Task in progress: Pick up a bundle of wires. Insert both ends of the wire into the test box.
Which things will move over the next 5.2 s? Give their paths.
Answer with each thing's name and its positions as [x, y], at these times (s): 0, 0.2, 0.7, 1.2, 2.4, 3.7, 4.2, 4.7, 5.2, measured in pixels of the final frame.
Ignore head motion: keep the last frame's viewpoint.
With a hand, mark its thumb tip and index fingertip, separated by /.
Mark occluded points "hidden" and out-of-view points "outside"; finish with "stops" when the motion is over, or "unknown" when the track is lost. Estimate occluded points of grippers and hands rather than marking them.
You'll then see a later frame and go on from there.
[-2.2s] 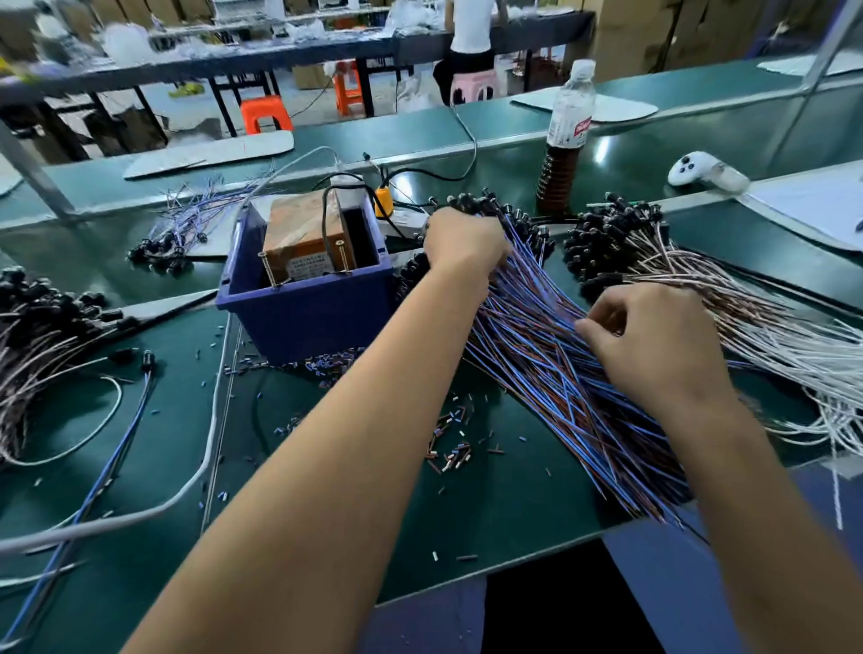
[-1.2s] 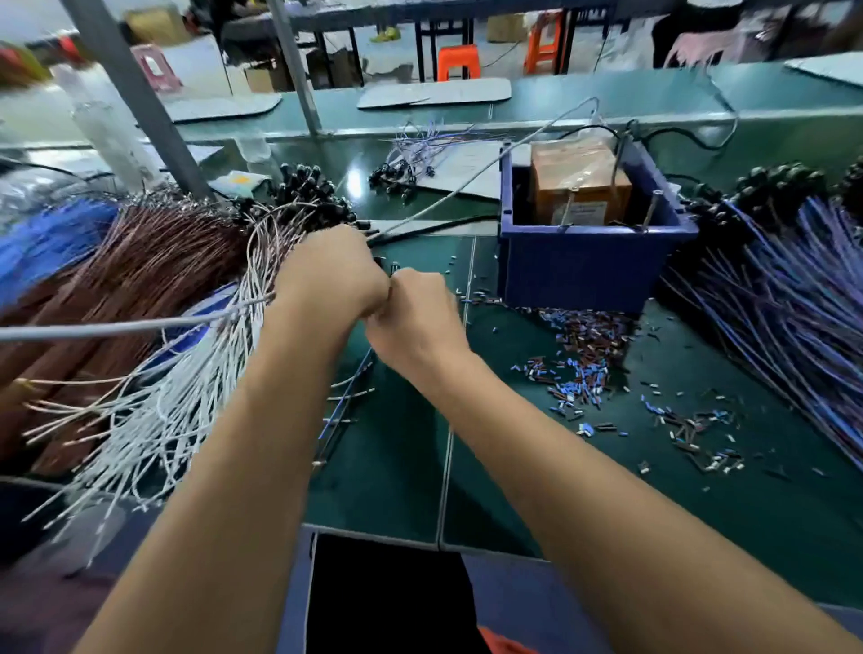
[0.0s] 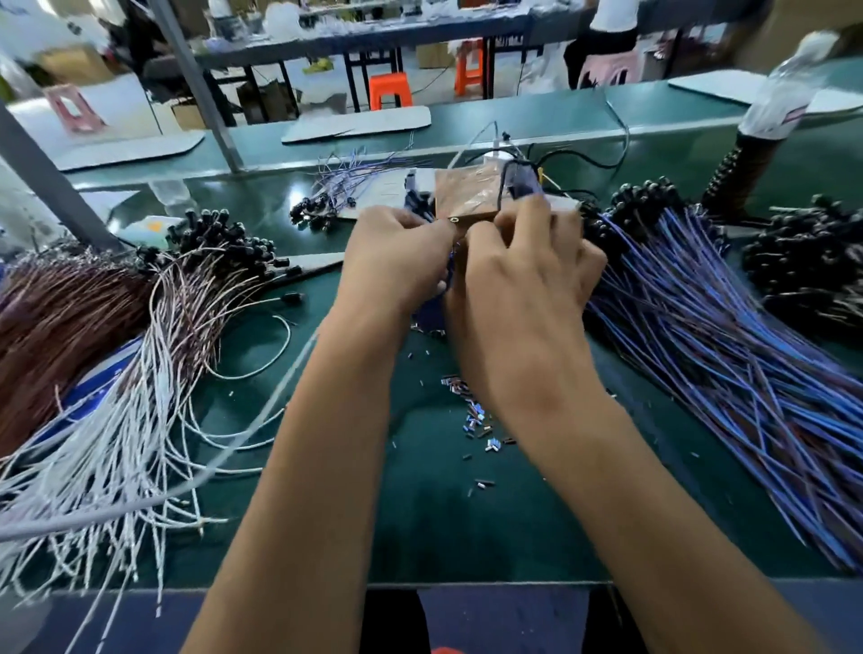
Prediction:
blue and brown wire with black lamp socket: [446, 276] [477, 270] [520, 248] [578, 301] [510, 327] [545, 314] [572, 282] [500, 368] [487, 371]
left hand: [442, 244]/[443, 250] [468, 207]/[455, 218] [324, 96]/[380, 124] [580, 307]/[580, 267] [517, 327]/[522, 341] [536, 281]/[538, 286] [618, 285]/[633, 280] [436, 276]/[436, 254] [427, 286]/[437, 262]
right hand: [473, 271]/[471, 247] [489, 257]/[490, 251] [563, 246]/[573, 276] [561, 302]/[562, 317] [563, 301]/[561, 318] [595, 271]/[592, 284] [697, 261]/[685, 257] [564, 256]/[554, 241] [548, 268]/[543, 242]

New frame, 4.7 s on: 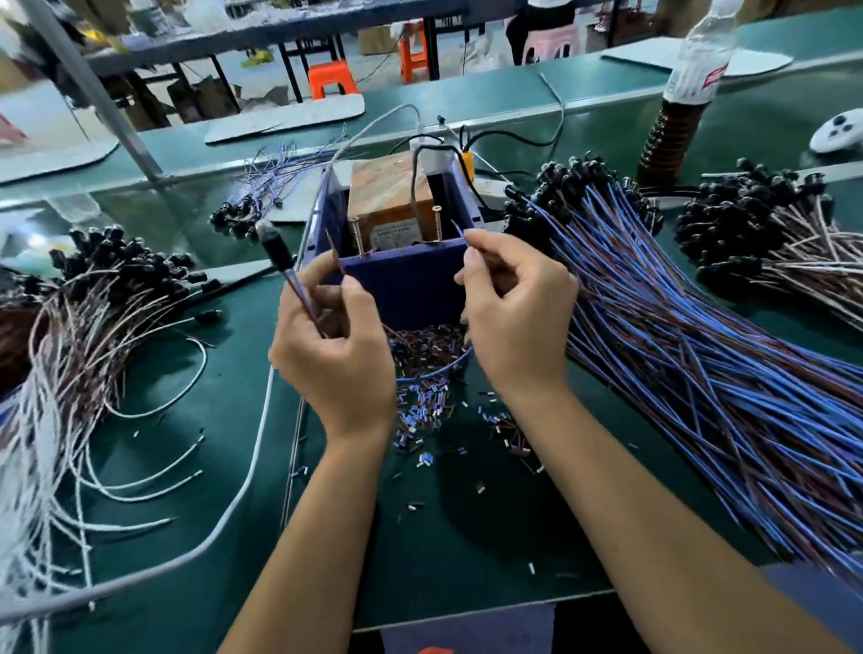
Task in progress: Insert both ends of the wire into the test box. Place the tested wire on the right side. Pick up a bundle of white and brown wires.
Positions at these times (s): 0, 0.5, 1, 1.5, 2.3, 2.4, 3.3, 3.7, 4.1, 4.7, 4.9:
blue and brown wire with black lamp socket: [425, 376] [417, 379] [418, 381] [440, 393] [641, 223] [647, 228] [629, 323] hidden hidden hidden hidden
bundle of white and brown wires: [47, 391] [47, 391] [47, 391] [47, 391] [47, 391] [47, 391] [47, 391] [47, 391] outside [62, 417] [82, 407]
left hand: [342, 283]/[338, 258] [340, 293]/[348, 265] [336, 294]/[345, 268] [381, 285]/[399, 263] [593, 116]/[630, 99] [584, 77]/[619, 61] [537, 348]/[531, 370] [265, 341]/[260, 354] [131, 370]/[37, 335] [143, 357]/[42, 307] [151, 345]/[92, 301]
right hand: [482, 247]/[472, 231] [467, 261]/[460, 232] [467, 261]/[460, 235] [505, 265]/[517, 223] [650, 249]/[634, 303] [644, 278]/[645, 319] [575, 342]/[621, 258] [307, 398]/[324, 394] [119, 405]/[127, 403] [136, 372]/[121, 385] [148, 365]/[142, 381]

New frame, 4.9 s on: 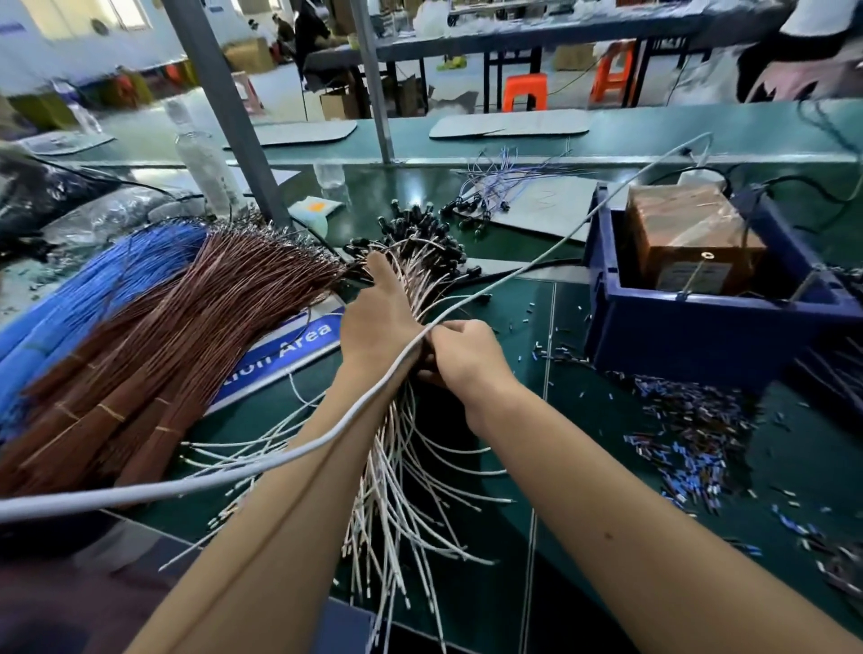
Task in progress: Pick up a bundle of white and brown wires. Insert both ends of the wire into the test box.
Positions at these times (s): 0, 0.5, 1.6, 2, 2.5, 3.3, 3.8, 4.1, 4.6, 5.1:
bundle of white and brown wires: [398, 364] [406, 368] [489, 373] stops
white and brown wire with black lamp socket: hidden hidden [541, 246] [666, 200] [694, 287] [734, 268] [683, 282] [669, 389] [636, 370] [616, 383]
left hand: [401, 314]/[371, 265] [453, 302]/[409, 276] [547, 253]/[543, 263] [515, 196]/[528, 264] [603, 153]/[654, 179] [780, 198]/[787, 209] [537, 57]/[582, 123] [711, 212]/[733, 267] [625, 184]/[650, 242] [556, 219]/[596, 277]
right hand: [422, 337]/[406, 348] [481, 313]/[467, 311] [567, 204]/[530, 211] [827, 89]/[802, 94] [805, 238]/[785, 257] [781, 216]/[744, 238] [859, 266]/[831, 300] [765, 288]/[761, 288] [684, 346]/[678, 346] [666, 371]/[657, 375]

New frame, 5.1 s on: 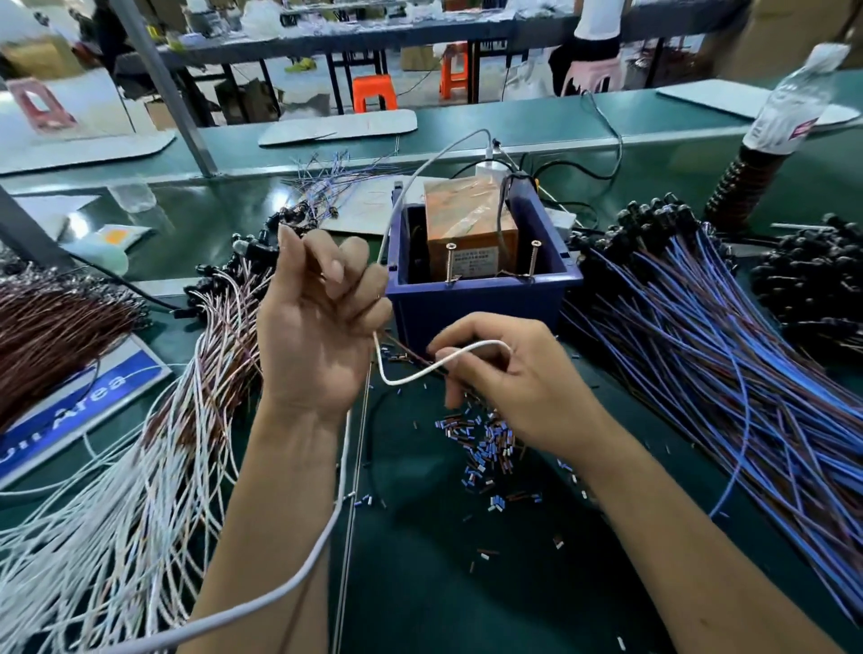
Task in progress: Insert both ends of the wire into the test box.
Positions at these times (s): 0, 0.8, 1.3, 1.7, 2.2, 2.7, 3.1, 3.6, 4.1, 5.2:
white and brown wire with black lamp socket: [394, 380] [406, 412] [437, 441] [430, 438] [437, 435] [436, 437] [435, 442] [438, 438] [456, 503] [398, 466]
left hand: [303, 229]/[339, 283] [315, 242]/[357, 281] [477, 312]/[476, 335] [490, 351]/[482, 346] [487, 350]/[493, 358] [482, 347]/[485, 358] [477, 347]/[487, 359] [458, 333]/[465, 347] [506, 391]/[503, 414] [451, 335]/[445, 353]
right hand: [444, 357]/[437, 363] [472, 344]/[477, 354] [484, 331]/[491, 341] [481, 334]/[484, 343] [506, 322]/[512, 343] [510, 324]/[514, 338] [511, 319]/[517, 340] [510, 327]/[524, 339] [496, 376]/[504, 353] [580, 287]/[555, 294]

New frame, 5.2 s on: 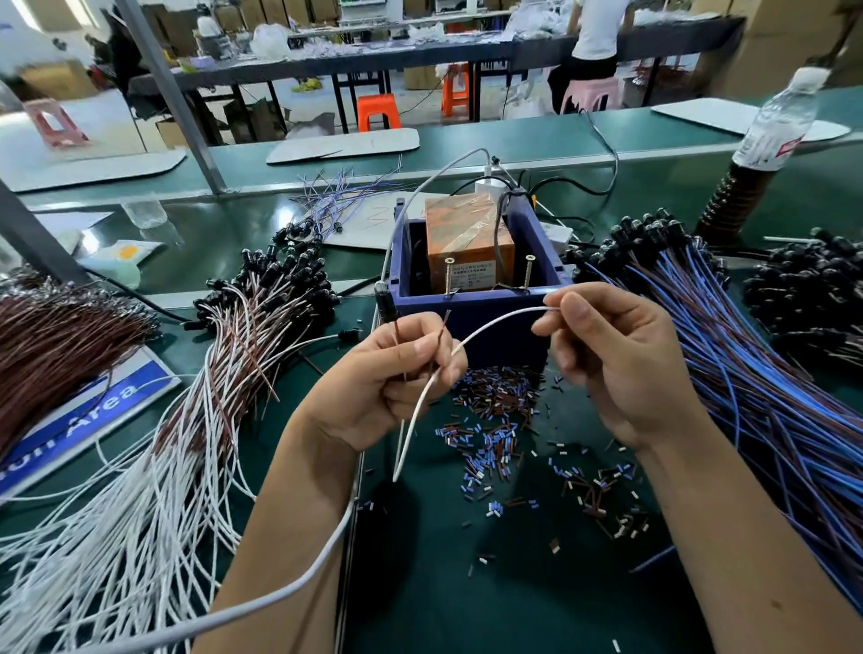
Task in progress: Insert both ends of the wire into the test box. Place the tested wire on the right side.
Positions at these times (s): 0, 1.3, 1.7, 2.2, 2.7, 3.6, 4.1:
white and brown wire with black lamp socket: [398, 472] [409, 492] [479, 477] [505, 427] [484, 432] [484, 427] [609, 414]
left hand: [448, 346]/[443, 364] [466, 318]/[483, 343] [488, 312]/[502, 321] [472, 299]/[477, 312] [429, 291]/[430, 304] [401, 284]/[414, 295] [610, 232]/[617, 255]
right hand: [570, 300]/[548, 307] [522, 314]/[520, 332] [468, 365]/[499, 358] [564, 306]/[548, 296] [576, 314]/[565, 271] [572, 320]/[562, 278] [776, 289]/[786, 255]

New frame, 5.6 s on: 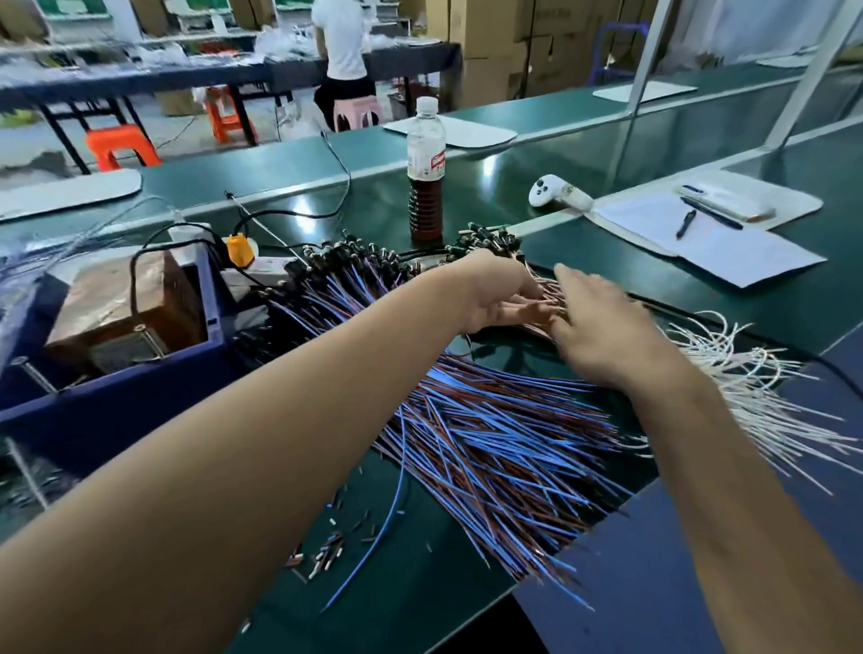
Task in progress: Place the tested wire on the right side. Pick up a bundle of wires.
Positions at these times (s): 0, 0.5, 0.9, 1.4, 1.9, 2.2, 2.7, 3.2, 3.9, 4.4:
white and brown wire with black lamp socket: hidden hidden hidden hidden outside outside outside outside [64, 470] [164, 456]
left hand: [532, 299]/[532, 294] [374, 259]/[392, 235] outside outside outside outside unknown
right hand: [543, 314]/[560, 270] [478, 304]/[521, 264] [41, 415]/[38, 426] outside outside outside outside [123, 391]/[127, 407] [151, 441]/[183, 481] [149, 442]/[173, 446]

